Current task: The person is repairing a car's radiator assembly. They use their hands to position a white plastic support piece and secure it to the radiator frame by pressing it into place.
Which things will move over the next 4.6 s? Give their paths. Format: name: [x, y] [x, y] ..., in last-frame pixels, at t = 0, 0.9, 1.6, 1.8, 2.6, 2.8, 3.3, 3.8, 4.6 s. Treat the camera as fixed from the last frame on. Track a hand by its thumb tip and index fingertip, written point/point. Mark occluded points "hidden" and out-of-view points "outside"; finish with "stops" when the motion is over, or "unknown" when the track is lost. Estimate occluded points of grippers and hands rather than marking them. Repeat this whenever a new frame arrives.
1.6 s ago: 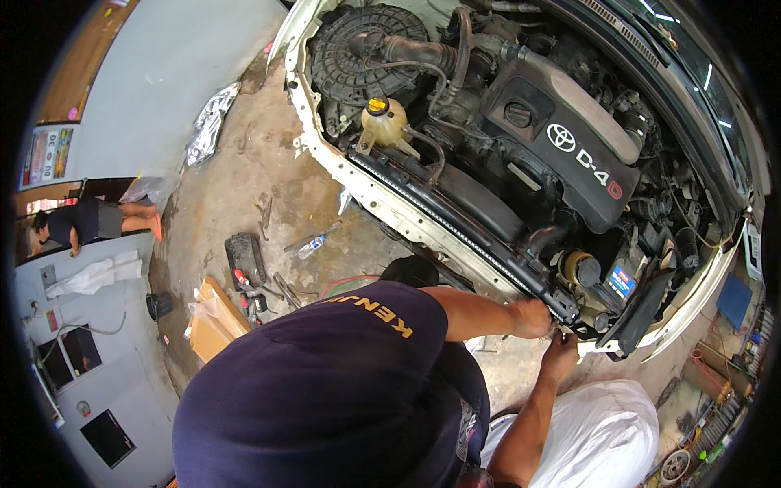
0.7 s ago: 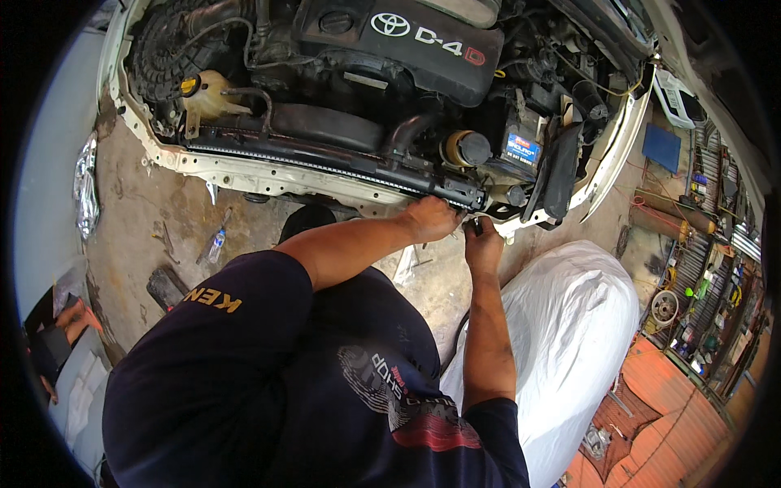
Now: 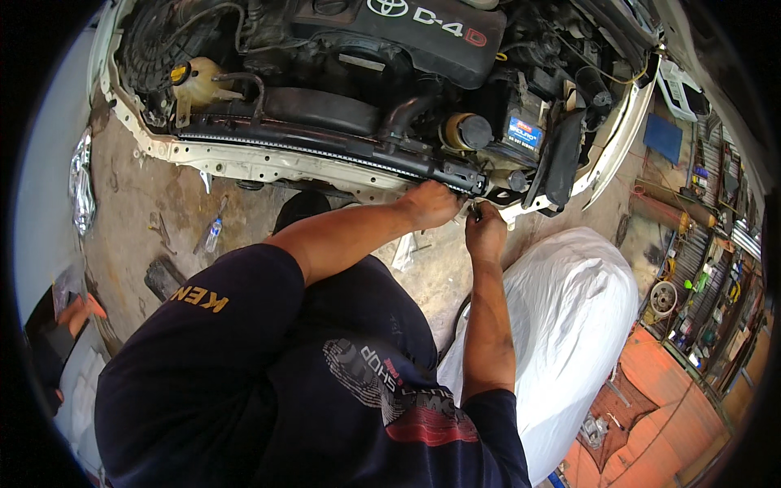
short chrome socket tool: [476, 212] [479, 210] [476, 207] [476, 210] [474, 208] [477, 208] [477, 210] [472, 206] [466, 243]
left hand: [449, 209]/[458, 197] [454, 208]/[451, 201] [453, 207]/[452, 199] [453, 208]/[453, 200] [449, 206]/[451, 198] [449, 207]/[448, 201] [457, 204]/[448, 201] [453, 209]/[448, 202] [395, 201]/[393, 184]
right hand: [474, 210]/[478, 209] [472, 207]/[477, 208] [473, 206]/[479, 210] [470, 208]/[477, 209] [471, 204]/[477, 207] [471, 206]/[476, 210] [471, 205]/[478, 210] [467, 205]/[476, 214] [450, 243]/[455, 237]

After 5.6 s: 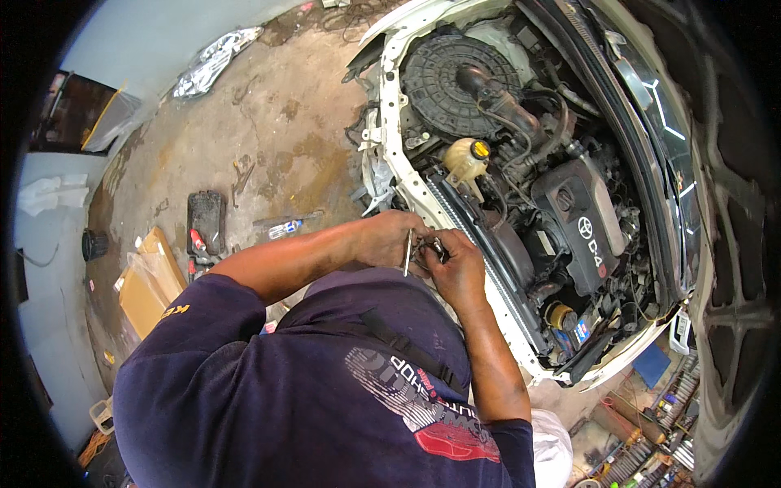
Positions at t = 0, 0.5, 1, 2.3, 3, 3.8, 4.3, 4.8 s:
short chrome socket tool: [438, 249] [435, 196] [425, 197] [427, 187] [416, 186] [419, 177] [425, 171] [419, 176]
slim metal wrench: [408, 251] [393, 204] hidden hidden hidden hidden hidden hidden
left hand: [423, 231]/[439, 246] [413, 215]/[400, 224] [429, 216]/[421, 227] [448, 211]/[432, 216] [433, 204]/[427, 206] [441, 199]/[431, 204] stops
right hand: [426, 253]/[428, 235] [432, 200]/[436, 192] [424, 198]/[429, 193] [430, 191]/[432, 184] [423, 190]/[424, 183] [426, 181]/[430, 179] stops

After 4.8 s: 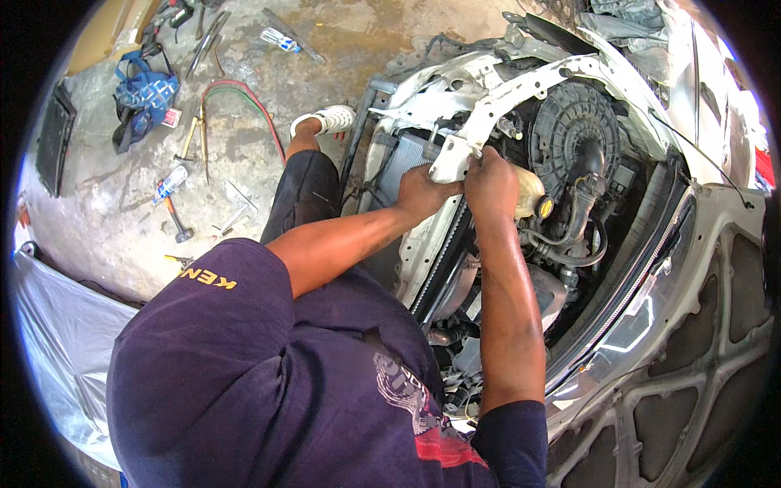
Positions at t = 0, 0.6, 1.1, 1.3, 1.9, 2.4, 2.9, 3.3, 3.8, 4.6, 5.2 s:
short chrome socket tool: [476, 155] [474, 156] [480, 160] [480, 160] [478, 151] [516, 160] [513, 233] [488, 300] [472, 324] [487, 262] [494, 182]
left hand: [467, 187]/[446, 178] [469, 188]/[448, 181] [471, 188]/[455, 176] [468, 190]/[450, 178] [470, 187]/[449, 179] [471, 189]/[446, 177] [457, 177]/[432, 168] [454, 169]/[420, 152] [431, 203]/[393, 184] [445, 191]/[411, 175] [454, 168]/[423, 154]
right hand: [475, 163]/[479, 165] [476, 163]/[483, 167] [479, 167]/[484, 162] [478, 168]/[485, 164] [477, 157]/[486, 157] [496, 161]/[502, 152] [502, 230]/[506, 225] [478, 299]/[484, 291] [462, 322]/[467, 314] [473, 261]/[477, 251] [489, 189]/[501, 183]

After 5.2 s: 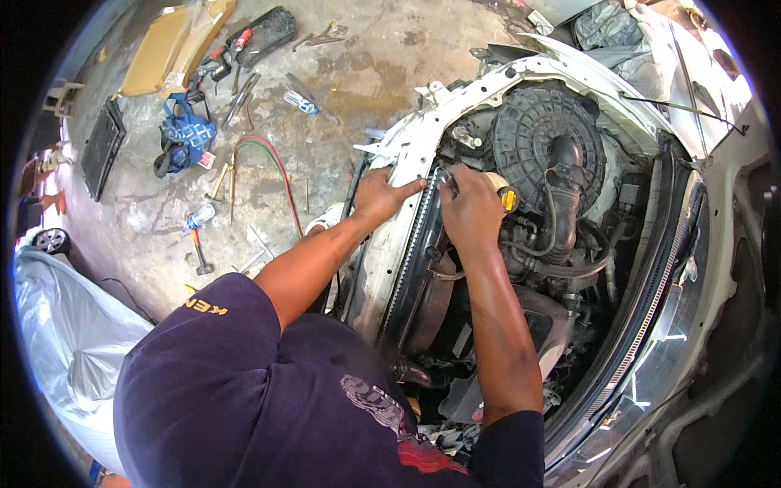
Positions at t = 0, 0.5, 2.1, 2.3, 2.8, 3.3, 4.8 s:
short chrome socket tool: [447, 181] [426, 164] [427, 159] [426, 162] [437, 155] [426, 155] [427, 158]
right hand: [443, 189]/[453, 181] [433, 173]/[435, 165] [427, 163]/[434, 157] [429, 167]/[431, 159] [435, 159]/[438, 151] [422, 162]/[432, 155] [424, 160]/[435, 155]

